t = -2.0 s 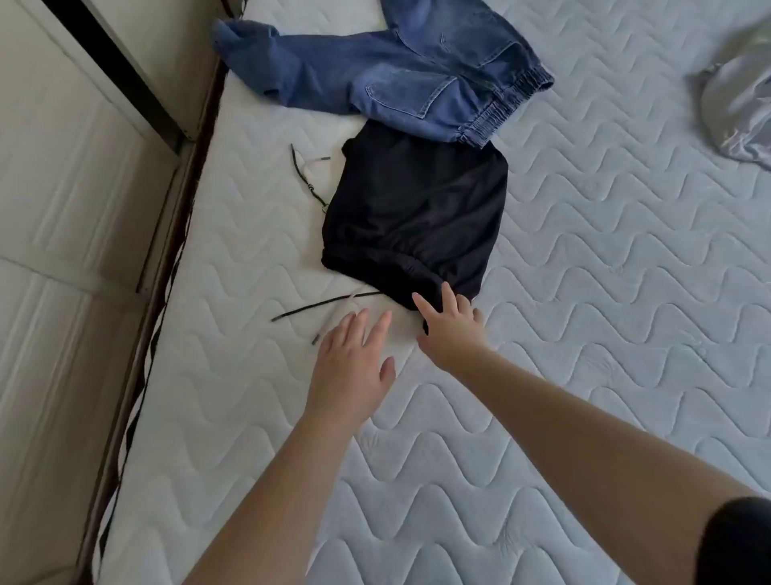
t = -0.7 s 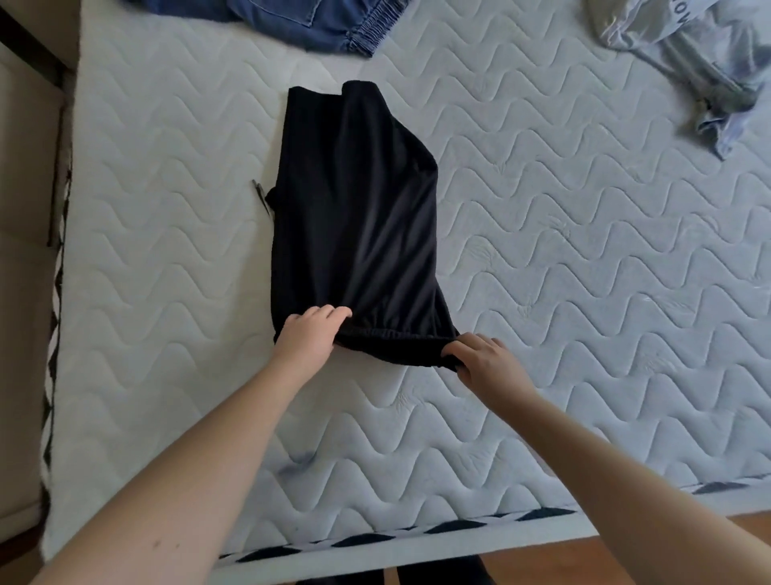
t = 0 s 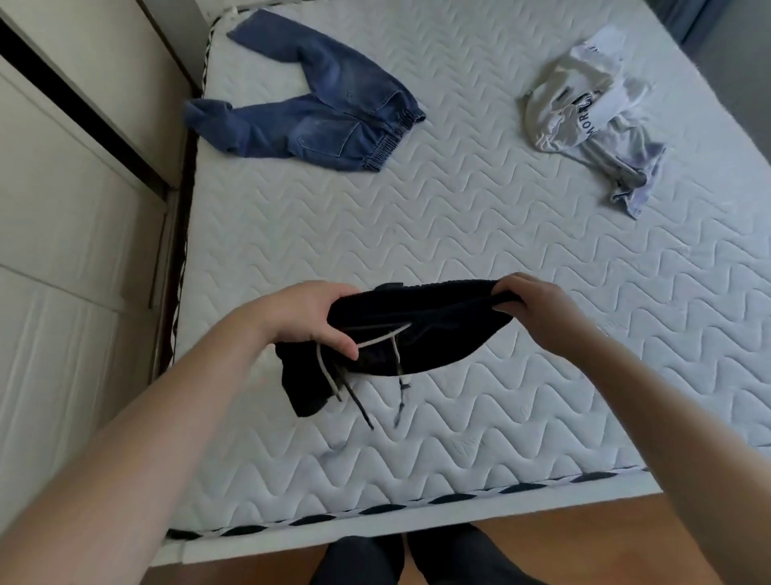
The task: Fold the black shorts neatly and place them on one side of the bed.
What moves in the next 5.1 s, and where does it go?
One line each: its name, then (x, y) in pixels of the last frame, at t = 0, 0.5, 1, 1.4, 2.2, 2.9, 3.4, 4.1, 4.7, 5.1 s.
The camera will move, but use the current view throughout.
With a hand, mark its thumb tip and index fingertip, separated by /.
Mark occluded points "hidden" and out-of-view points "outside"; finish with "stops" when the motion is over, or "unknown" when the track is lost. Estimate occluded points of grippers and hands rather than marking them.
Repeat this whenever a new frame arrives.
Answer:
black drawstring shorts: (404, 328) (376, 368) (346, 311) (329, 309) (480, 255) (502, 250) (454, 224) (456, 279) (445, 293) (482, 288)
left hand: (356, 358)/(366, 319) (271, 387)/(314, 283) (204, 269)/(211, 240) (148, 247)/(115, 238) (370, 138)/(344, 141) (548, 16)/(516, 58) (580, 67)/(488, 45) (431, 132)/(452, 75) (391, 167)/(486, 70) (346, 208)/(399, 88)
right hand: (499, 301)/(492, 297) (530, 264)/(500, 261) (475, 234)/(491, 233) (482, 219)/(480, 207) (716, 100)/(687, 121) (605, 56)/(592, 45) (594, 70)/(517, 50) (565, 152)/(587, 30) (571, 167)/(585, 133) (532, 156)/(581, 94)

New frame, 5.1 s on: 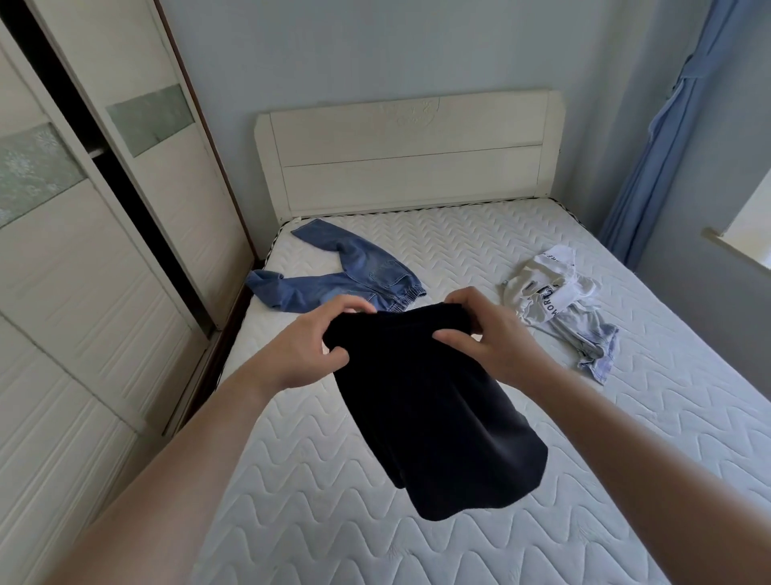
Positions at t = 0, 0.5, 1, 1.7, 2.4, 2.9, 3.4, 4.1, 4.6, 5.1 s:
black drawstring shorts: (431, 410) (420, 452) (469, 424) (474, 432) (472, 524) outside outside (452, 571) (382, 543) (376, 530)
left hand: (348, 351)/(375, 304) (436, 374)/(431, 353) (475, 358)/(467, 344) (441, 370)/(445, 347) (388, 489)/(388, 458) outside/(401, 550) (477, 581)/(462, 565) outside (285, 560)/(268, 565) (290, 579)/(261, 577)
right hand: (434, 335)/(446, 313) (439, 359)/(450, 324) (539, 446)/(531, 455) (576, 430)/(561, 421) (607, 508)/(601, 494) (684, 568)/(694, 571) (681, 535)/(691, 540) (487, 476)/(491, 481) (395, 449)/(398, 452) (389, 440)/(387, 431)

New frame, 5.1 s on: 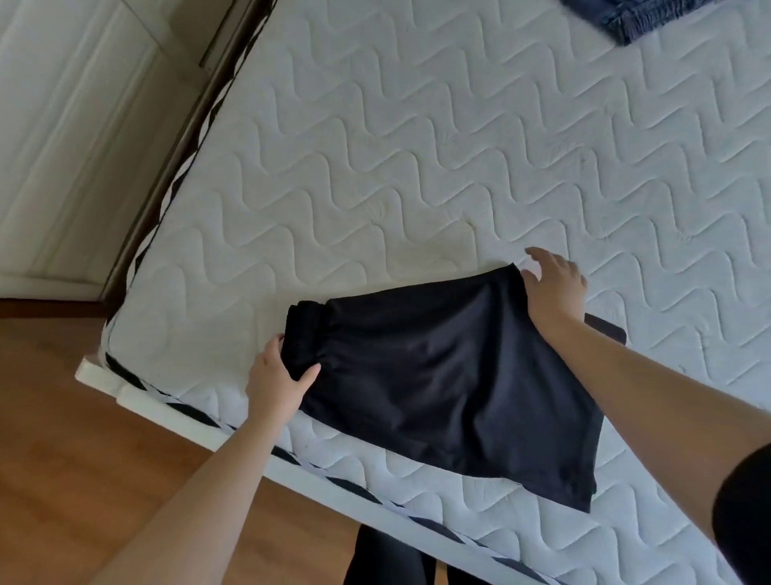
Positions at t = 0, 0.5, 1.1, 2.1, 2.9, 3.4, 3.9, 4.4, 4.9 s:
black drawstring shorts: (448, 380) (448, 361) (463, 377) (482, 393) (501, 403) (498, 397) (494, 399) (504, 398) (501, 393)
left hand: (319, 366)/(284, 339) (495, 428)/(494, 399) (511, 489)/(536, 455) (559, 517)/(574, 497) (567, 327)/(569, 310) (531, 315)/(530, 306) (545, 340)/(555, 321) (542, 339)/(559, 330) (552, 306)/(539, 300)
right hand: (528, 271)/(528, 253) (579, 386)/(610, 375) (595, 452)/(588, 469) (594, 516)/(592, 523) (639, 357)/(643, 348) (647, 367)/(632, 367) (612, 374)/(606, 363) (630, 373)/(627, 340) (644, 348)/(643, 346)

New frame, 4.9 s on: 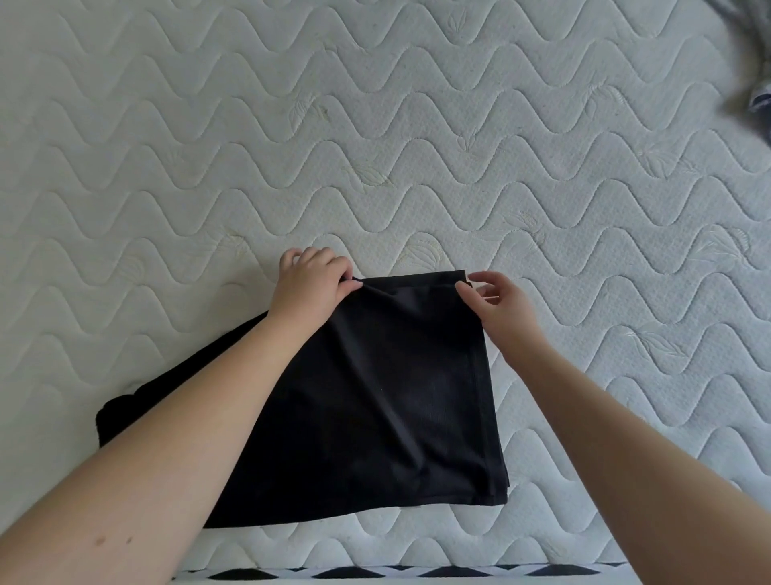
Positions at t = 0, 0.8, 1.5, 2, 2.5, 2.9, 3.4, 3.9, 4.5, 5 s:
black drawstring shorts: (331, 404) (330, 405) (324, 422) (301, 436) (300, 439) (305, 432) (390, 424) (442, 430) (377, 470) (343, 456)
left hand: (357, 281)/(342, 280) (347, 282)/(327, 263) (337, 324)/(342, 307) (338, 431)/(353, 403) (350, 445)/(348, 405) (350, 414)/(326, 368) (433, 419)/(424, 373) (475, 418)/(472, 372) (370, 398)/(398, 390) (230, 396)/(277, 383)
right hand: (460, 282)/(468, 277) (429, 301)/(436, 260) (470, 316)/(456, 308) (471, 406)/(468, 366) (485, 402)/(475, 385) (460, 370)/(478, 379) (570, 379)/(582, 389) (622, 409)/(624, 403) (410, 437)/(427, 431) (280, 416)/(279, 404)

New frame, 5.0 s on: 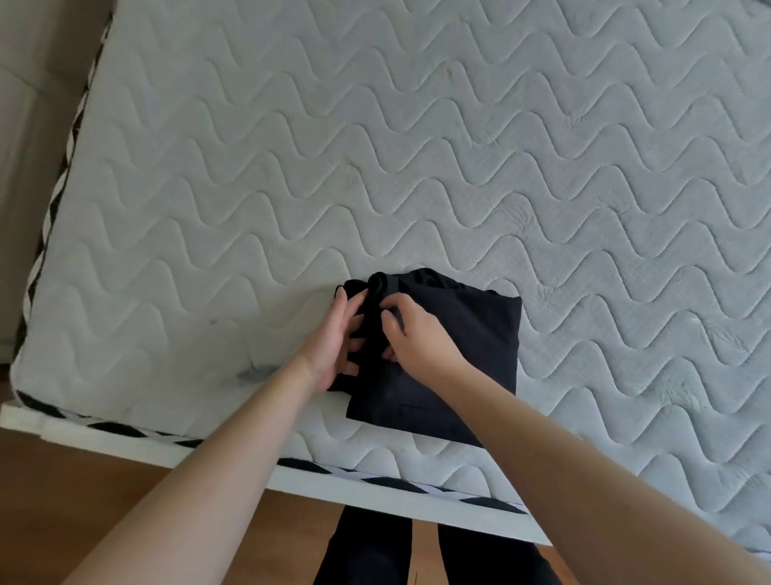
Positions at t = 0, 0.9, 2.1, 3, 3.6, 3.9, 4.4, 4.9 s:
black drawstring shorts: (431, 359) (412, 357) (415, 357) (408, 359) (458, 305) (519, 233) (483, 313) (482, 313)
left hand: (344, 287)/(381, 287) (360, 294)/(342, 286) (390, 315)/(401, 314) (389, 313)/(378, 281) (410, 295)/(401, 259) (416, 256)/(445, 218) (428, 367)/(429, 345) (448, 265)/(421, 246)
right hand: (385, 312)/(380, 306) (442, 303)/(449, 273) (443, 315)/(448, 294) (461, 318)/(478, 296) (551, 303)/(550, 279) (630, 283)/(616, 247) (552, 394)/(547, 366) (540, 275)/(571, 261)

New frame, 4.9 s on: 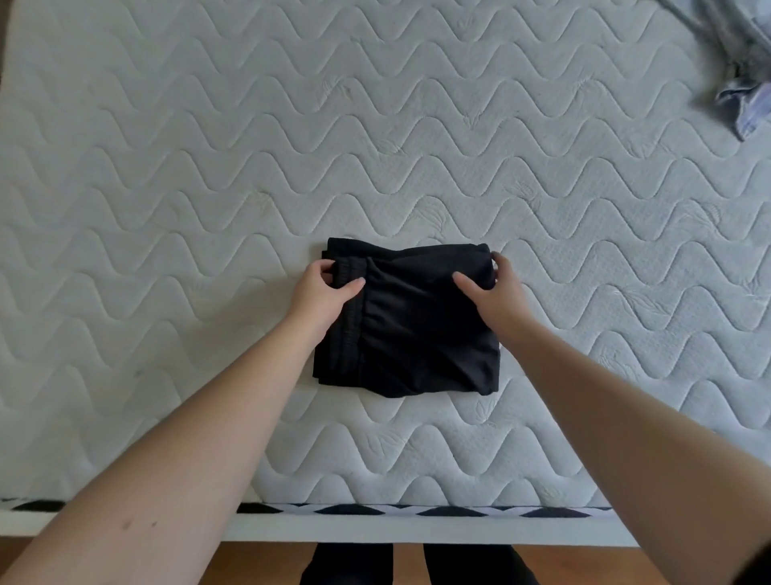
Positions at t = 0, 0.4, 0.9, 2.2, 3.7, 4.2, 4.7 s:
left hand: (366, 277)/(340, 263) (362, 266)/(337, 259) (370, 303)/(355, 283) unknown
right hand: (456, 273)/(489, 254) (484, 261)/(483, 267) (470, 305)/(480, 293) unknown

